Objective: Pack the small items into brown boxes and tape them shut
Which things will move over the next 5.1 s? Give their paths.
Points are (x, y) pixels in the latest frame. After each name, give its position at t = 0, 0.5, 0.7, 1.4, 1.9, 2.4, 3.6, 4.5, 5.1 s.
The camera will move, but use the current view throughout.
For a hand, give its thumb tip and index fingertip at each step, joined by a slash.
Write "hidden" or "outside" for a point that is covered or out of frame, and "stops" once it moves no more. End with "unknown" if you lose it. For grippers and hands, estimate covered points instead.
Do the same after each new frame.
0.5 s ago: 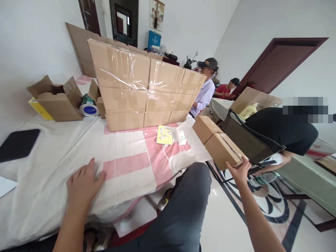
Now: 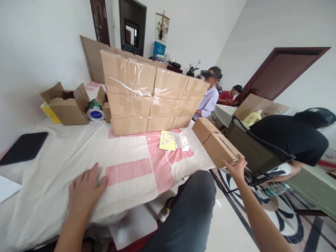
long closed brown cardboard box: (216, 143) (208, 134) (207, 132) (203, 129) (201, 132) stops
open brown cardboard box with tabbed flaps: (68, 106) (68, 106) (68, 106) (68, 106) (68, 106) (51, 107) (130, 166) (111, 161) (111, 161)
yellow cartoon snack box: (50, 113) (50, 113) (50, 113) (50, 113) (50, 113) (25, 109) (128, 145) (113, 131) (138, 132)
left hand: (103, 176)/(96, 165) (103, 175)/(96, 165) (103, 175)/(97, 166) (98, 174)/(94, 162) (43, 115)/(32, 112) (14, 104)/(21, 105) (113, 149)/(117, 143) (74, 157)/(61, 143) (62, 161)/(83, 154)
right hand: (223, 161)/(237, 154) (213, 149)/(226, 144) (210, 146)/(223, 141) (207, 131)/(215, 129) (100, 131)/(101, 124) (53, 123)/(62, 105) (113, 210)/(102, 210) unknown

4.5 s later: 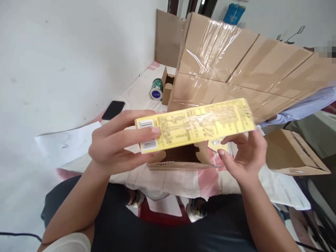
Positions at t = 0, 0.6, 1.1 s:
yellow cartoon snack box: (195, 125) (212, 130) (202, 129)
left hand: (157, 144)/(159, 131) (145, 142)/(158, 138) (164, 175)/(160, 155)

